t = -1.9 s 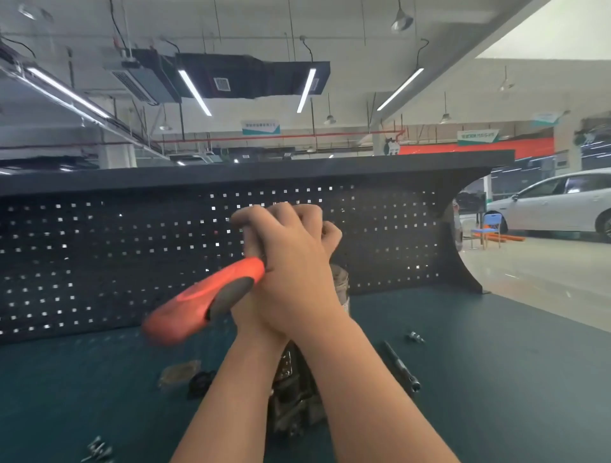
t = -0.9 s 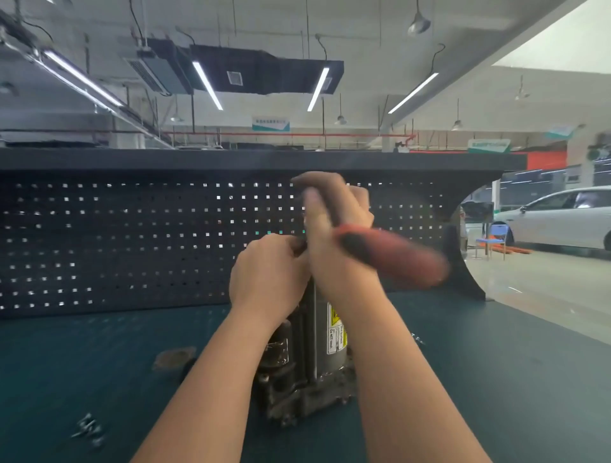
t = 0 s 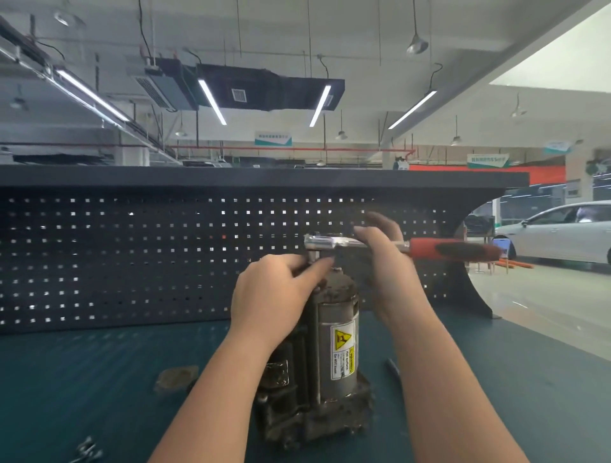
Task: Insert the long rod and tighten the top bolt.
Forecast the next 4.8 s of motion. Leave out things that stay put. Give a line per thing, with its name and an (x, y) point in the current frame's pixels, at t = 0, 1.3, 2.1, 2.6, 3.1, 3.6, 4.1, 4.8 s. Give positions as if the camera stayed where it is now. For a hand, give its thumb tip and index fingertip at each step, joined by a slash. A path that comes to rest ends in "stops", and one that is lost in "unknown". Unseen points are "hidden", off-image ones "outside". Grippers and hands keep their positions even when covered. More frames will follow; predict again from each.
red-handled ratchet wrench: (409, 247) (414, 244) (410, 245) (415, 244) (282, 264) (312, 279) (417, 258) (420, 272)
metal compressor assembly with warning label: (315, 358) (321, 357) (318, 359) (320, 358) (318, 365) (326, 374) (325, 358) (329, 345)
left hand: (332, 256)/(329, 274) (331, 252)/(323, 288) (335, 252)/(330, 264) (333, 251)/(333, 276) (295, 265)/(304, 275) (313, 276)/(320, 273) (339, 254)/(331, 274) (334, 274)/(292, 235)
right hand: (351, 230)/(354, 210) (355, 208)/(360, 186) (361, 216)/(370, 182) (356, 206)/(360, 186) (262, 221)/(265, 214) (314, 249)/(286, 217) (360, 231)/(371, 197) (358, 245)/(336, 225)

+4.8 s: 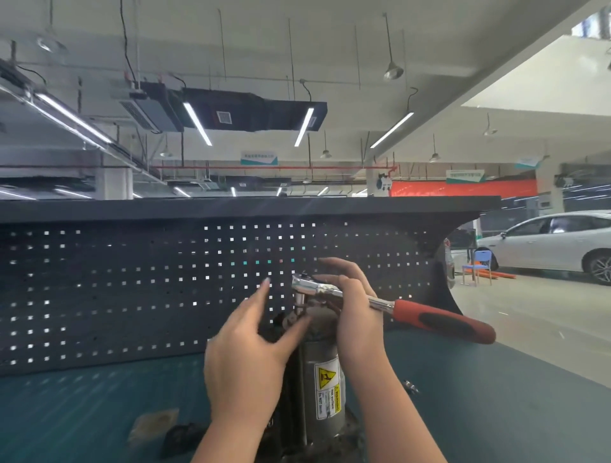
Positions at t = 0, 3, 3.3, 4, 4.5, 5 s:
red-handled ratchet wrench: (397, 310) (300, 354) (144, 418) (178, 412) (265, 362) (308, 308)
metal compressor assembly with warning label: (310, 391) outside outside outside (174, 461) (177, 452)
left hand: (313, 317)/(272, 274) (207, 322)/(217, 331) (183, 348)/(190, 355) (177, 325)/(187, 340) (201, 341)/(212, 333) (205, 328)/(216, 325)
right hand: (337, 284)/(314, 264) (238, 304)/(213, 280) (115, 347)/(94, 303) (103, 326)/(112, 301) (195, 304)/(168, 278) (252, 283)/(253, 274)

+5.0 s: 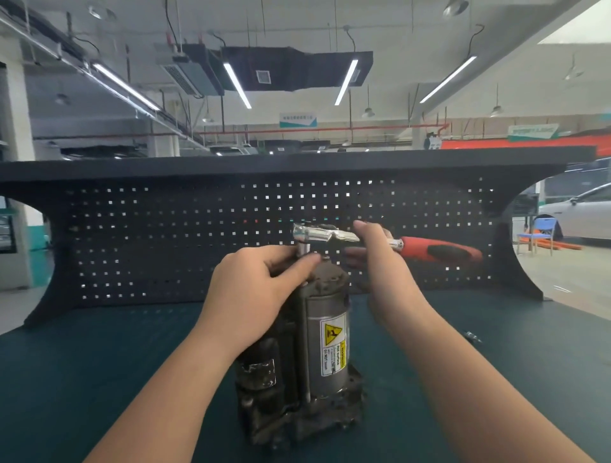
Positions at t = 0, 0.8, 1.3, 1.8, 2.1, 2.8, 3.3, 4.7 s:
red-handled ratchet wrench: (401, 246) (417, 268) (404, 246) (400, 291) (414, 251) (366, 277) (407, 246) (463, 245)
metal compressor assembly with warning label: (304, 348) (299, 355) (299, 353) (296, 355) (297, 354) (292, 356) (298, 354) (307, 352)
left hand: (317, 255)/(323, 255) (325, 258)/(321, 261) (317, 254)/(322, 260) (317, 252)/(319, 274) (323, 254)/(325, 252) (313, 254)/(316, 269) (319, 254)/(322, 256) (285, 281)/(304, 272)
right hand: (349, 221)/(344, 215) (352, 229)/(342, 183) (351, 223)/(353, 191) (322, 232)/(298, 213) (347, 219)/(350, 171) (317, 225)/(304, 164) (350, 222)/(358, 173) (392, 210)/(385, 201)

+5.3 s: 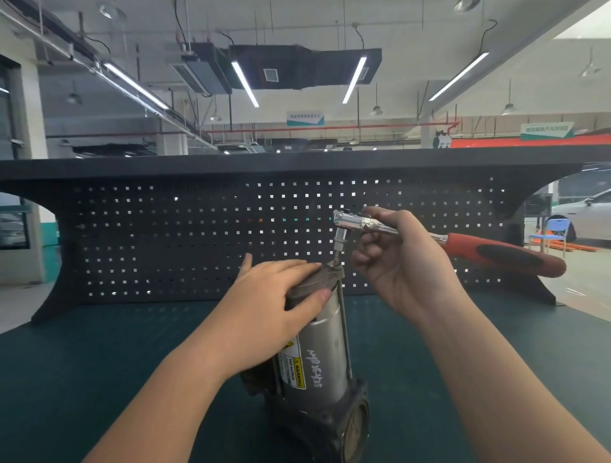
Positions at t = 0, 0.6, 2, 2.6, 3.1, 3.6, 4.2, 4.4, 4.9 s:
red-handled ratchet wrench: (449, 243) (449, 235) (426, 260) (440, 229) (382, 264) (428, 231) (439, 231) (407, 240) (436, 224)
metal compressor assembly with warning label: (310, 365) (313, 360) (328, 356) (323, 356) (324, 354) stops
left hand: (329, 286)/(329, 255) (331, 268)/(332, 272) (347, 229)/(331, 267) (359, 238)/(343, 253) (348, 228)/(325, 275) (362, 240)/(324, 268) (356, 236)/(333, 266) (328, 246)/(323, 261) (356, 235)/(330, 268)
right hand: (371, 216)/(361, 211) (372, 214)/(355, 209) (367, 203)/(377, 201) (400, 201)/(400, 230) (330, 202)/(343, 232) (376, 204)/(360, 190) (384, 221)/(381, 207) (358, 216)/(340, 206) (387, 213)/(375, 195)

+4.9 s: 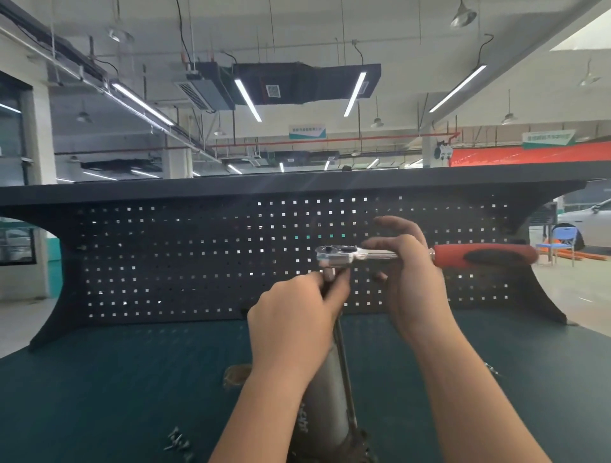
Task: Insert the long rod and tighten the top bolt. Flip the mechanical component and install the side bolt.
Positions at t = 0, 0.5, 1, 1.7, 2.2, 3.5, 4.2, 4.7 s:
red-handled ratchet wrench: (434, 255) (297, 304) (442, 255) (488, 406) (465, 457) outside stops
metal compressor assembly with warning label: (325, 396) (318, 428) (326, 403) (329, 407) (322, 412) outside (253, 455) (282, 437)
left hand: (352, 270)/(327, 300) (311, 277)/(317, 282) (350, 266)/(337, 310) (354, 305)/(340, 296) (352, 304)/(336, 302) (223, 395)/(222, 412) (164, 387)/(184, 422) (213, 358)/(219, 391)
right hand: (384, 245)/(371, 227) (291, 267)/(280, 258) (387, 235)/(383, 246) (443, 391)/(448, 403) (450, 414)/(433, 408) outside outside/(318, 388) (347, 417)/(316, 350)

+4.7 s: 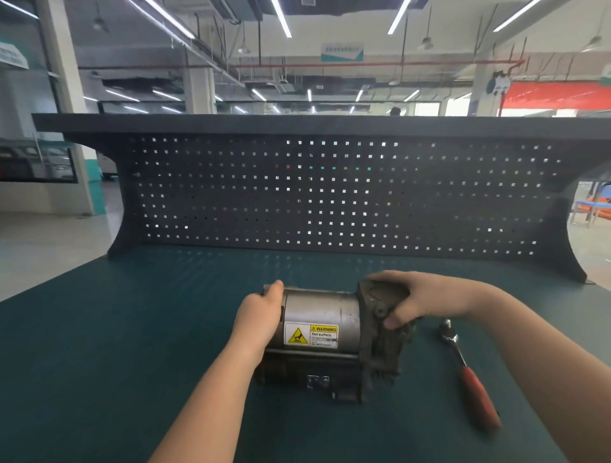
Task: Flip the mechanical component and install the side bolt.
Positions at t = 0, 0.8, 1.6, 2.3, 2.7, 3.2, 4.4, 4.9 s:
metal compressor assembly with warning label: (332, 339) (334, 340) (341, 358) (341, 364) (340, 362) (345, 365) (347, 368) (349, 370)
small black plastic cap fitting: (311, 306) (311, 306) (311, 306) (311, 306) (311, 306) (311, 306) (291, 298) (298, 314)
left hand: (276, 279)/(281, 303) (274, 284)/(276, 312) (264, 333)/(275, 314) (268, 342)/(270, 326) (266, 312)/(272, 314) (276, 315)/(282, 329) (280, 325)/(293, 299) (293, 322)/(292, 306)
right hand: (387, 330)/(361, 281) (402, 271)/(380, 268) (385, 357)/(387, 327) (385, 392)/(400, 317) (406, 323)/(394, 319) (349, 290)/(350, 282) (273, 299)/(289, 298) (292, 301)/(302, 310)

